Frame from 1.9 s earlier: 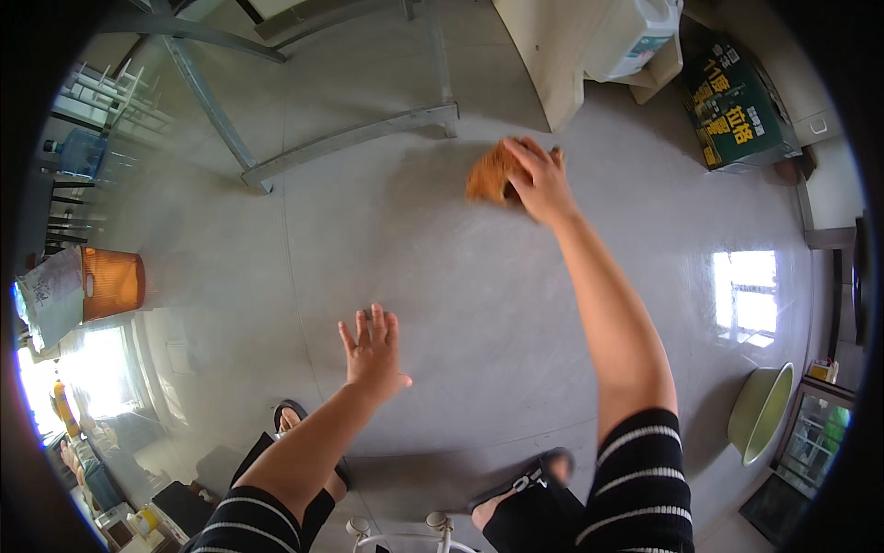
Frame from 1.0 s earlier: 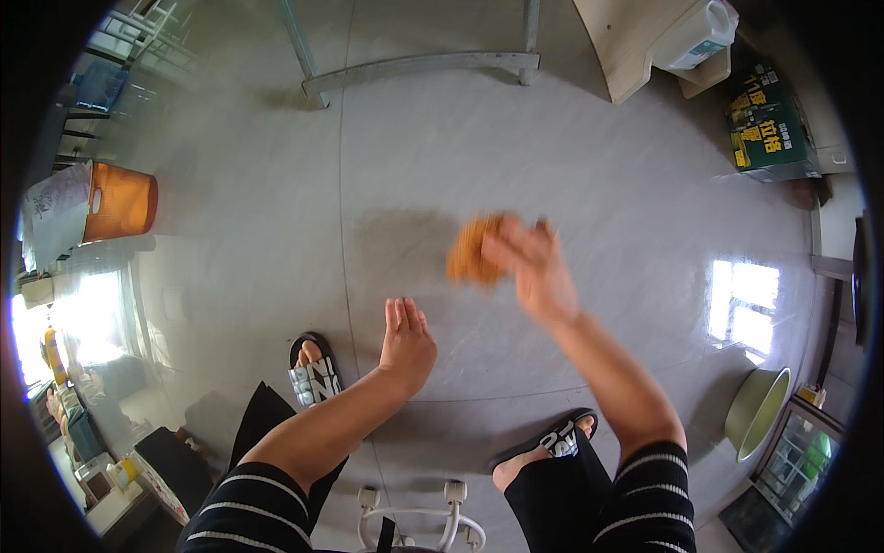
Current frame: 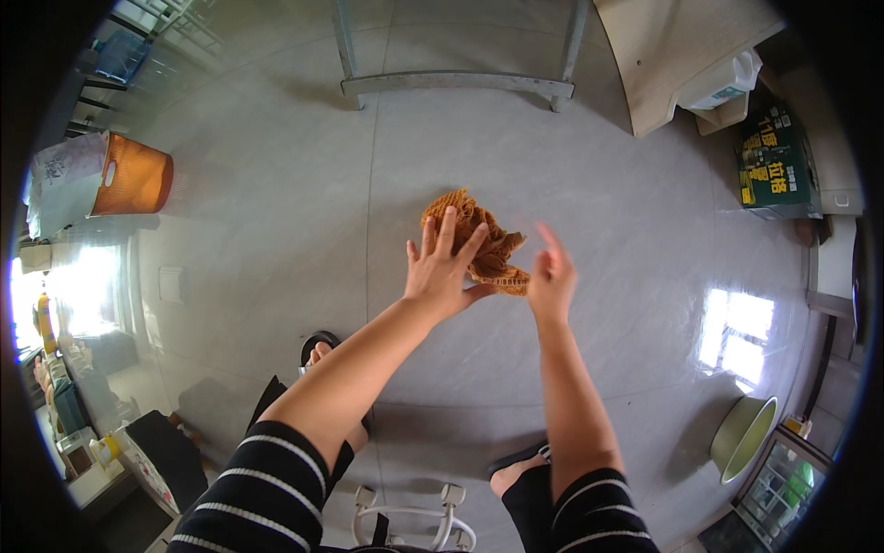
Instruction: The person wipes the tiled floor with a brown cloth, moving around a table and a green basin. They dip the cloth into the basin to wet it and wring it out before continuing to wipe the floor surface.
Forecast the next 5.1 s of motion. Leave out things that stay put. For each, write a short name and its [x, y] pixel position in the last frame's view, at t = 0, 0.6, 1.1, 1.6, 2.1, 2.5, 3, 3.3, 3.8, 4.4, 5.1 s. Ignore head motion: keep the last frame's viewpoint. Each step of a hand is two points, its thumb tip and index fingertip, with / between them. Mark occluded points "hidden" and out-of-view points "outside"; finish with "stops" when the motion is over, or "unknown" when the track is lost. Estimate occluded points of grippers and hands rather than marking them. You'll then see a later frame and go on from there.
brown cloth: [472, 242] [344, 136] [398, 217] [404, 320] [286, 187] [413, 334] [407, 214] [406, 265] [434, 259] [371, 137] [534, 204]
left hand: [486, 287]/[478, 228] [365, 136]/[328, 126] [404, 245]/[413, 208] [394, 337]/[411, 319] [303, 189]/[274, 188] [397, 346]/[425, 341] [416, 249]/[416, 210] [392, 288]/[415, 258] [432, 284]/[452, 256] [390, 157]/[354, 138] [548, 219]/[513, 193]
right hand: [536, 256]/[539, 225] [505, 281]/[551, 263] stops

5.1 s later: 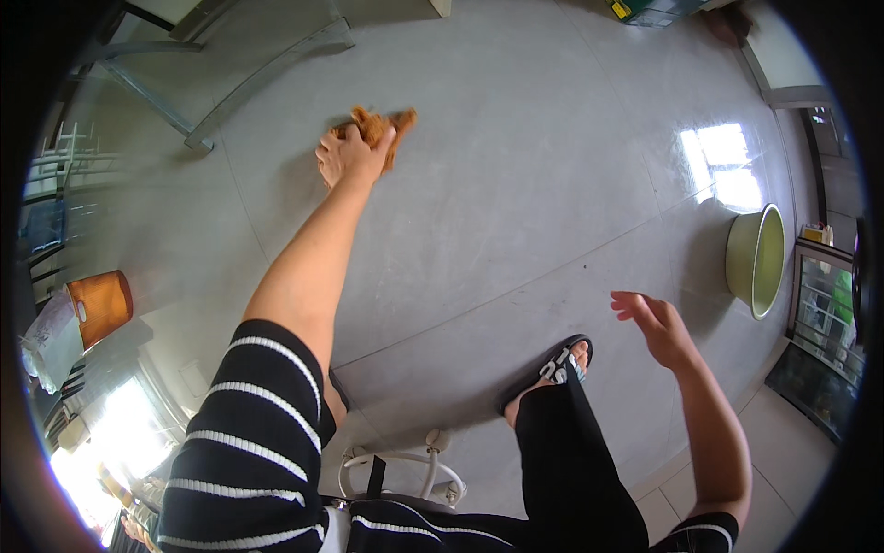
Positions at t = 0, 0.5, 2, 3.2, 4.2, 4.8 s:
brown cloth: [373, 133] [484, 373] [545, 225] [527, 314] [632, 182] [543, 317]
left hand: [390, 136]/[353, 134] [484, 376]/[495, 362] [548, 242]/[568, 218] [513, 275]/[533, 289] [522, 248]/[509, 210] [502, 266]/[494, 223]
right hand: [625, 295]/[614, 294] [560, 309]/[554, 302] [608, 318]/[606, 297] [555, 327]/[552, 267] [621, 197]/[630, 161] [560, 330]/[553, 310]

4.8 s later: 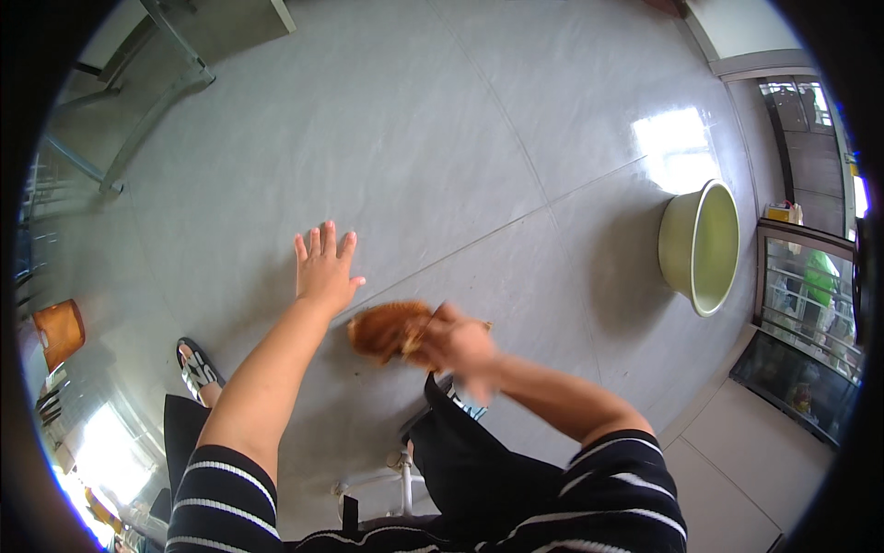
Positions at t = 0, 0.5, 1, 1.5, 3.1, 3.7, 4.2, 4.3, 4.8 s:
brown cloth: [403, 333] [498, 219] [517, 198] [496, 215] [433, 294] [430, 218] [420, 253] [416, 264] [622, 184]
right hand: [423, 347]/[415, 325] [486, 258]/[493, 234] [505, 240]/[521, 221] [500, 239]/[514, 216] [450, 327]/[443, 298] [451, 255]/[445, 227] [443, 289]/[411, 272] [449, 290]/[409, 278] [603, 174]/[624, 168]

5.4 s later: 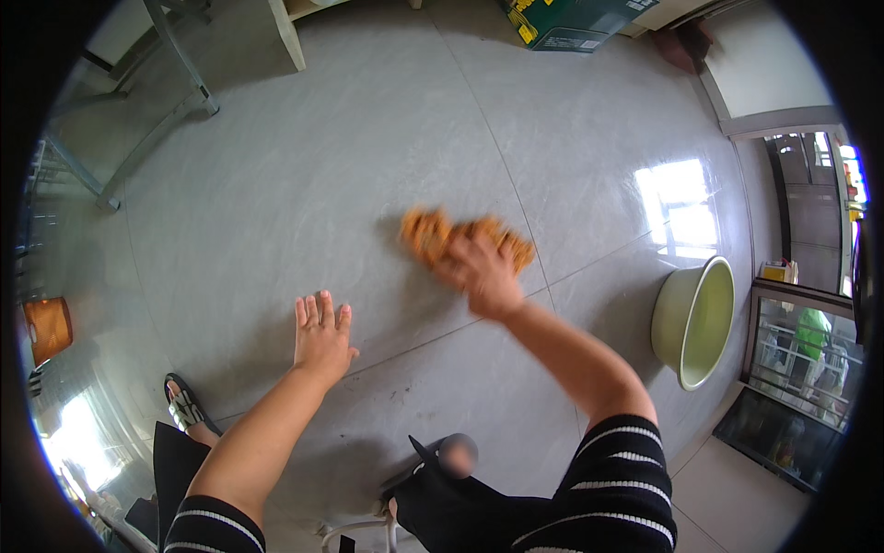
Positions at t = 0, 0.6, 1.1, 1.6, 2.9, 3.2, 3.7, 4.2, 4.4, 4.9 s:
brown cloth: [463, 241] [550, 223] [404, 340] [380, 387] [385, 399] [429, 370] [416, 385] [436, 369] [359, 422] [373, 389]
left hand: [355, 350]/[343, 307] [356, 346]/[345, 302] [340, 346]/[332, 300] [306, 394]/[288, 363] [307, 437]/[271, 394] stops
right hand: [473, 285]/[439, 264] [521, 247]/[541, 217] [419, 363]/[412, 352] [375, 413]/[360, 403] [382, 404]/[383, 390] [436, 364]/[444, 356] [427, 376]/[432, 369] [444, 359]/[450, 346] [333, 421]/[344, 415] [352, 385]/[361, 376]

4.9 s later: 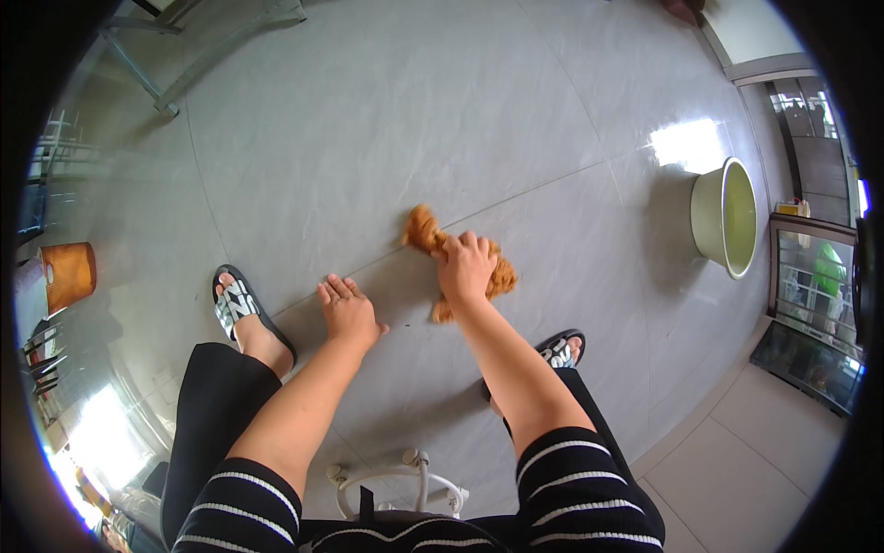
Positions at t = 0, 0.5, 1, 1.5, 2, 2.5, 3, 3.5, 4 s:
brown cloth: [459, 260] [446, 293] [470, 225] [483, 206] [547, 184] [433, 309] [518, 194] [521, 244] [534, 244]
right hand: [437, 257]/[445, 247] [427, 271]/[433, 263] [457, 214]/[455, 207] [472, 187]/[472, 189] [528, 164]/[554, 143] [418, 332]/[388, 325] [496, 218]/[504, 187] [517, 264]/[508, 240] [518, 268]/[518, 245]

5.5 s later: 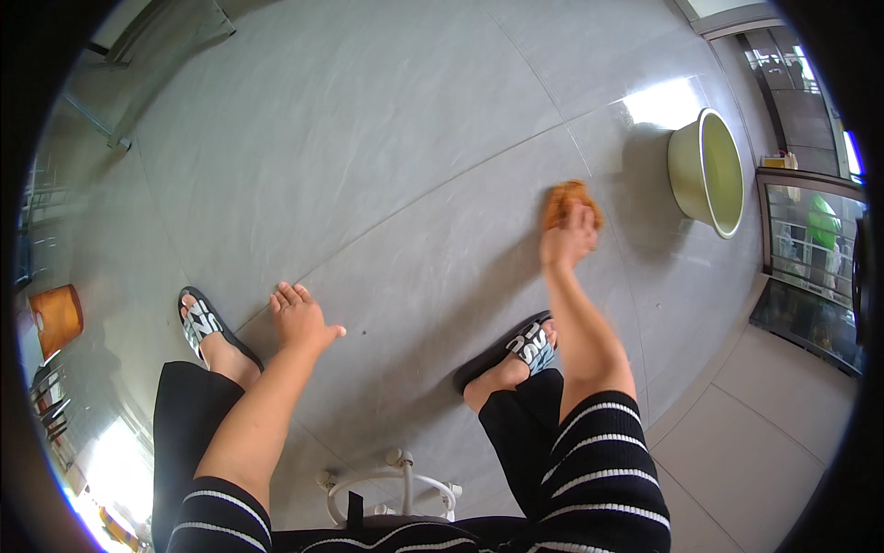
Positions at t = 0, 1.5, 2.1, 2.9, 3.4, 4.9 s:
brown cloth: [570, 209] [529, 117] [332, 276] [517, 177] [394, 324] [648, 257]
right hand: [561, 220]/[569, 201] [520, 119]/[534, 103] [351, 289]/[333, 288] [512, 189]/[513, 174] [409, 336]/[390, 331] [658, 231]/[650, 210]

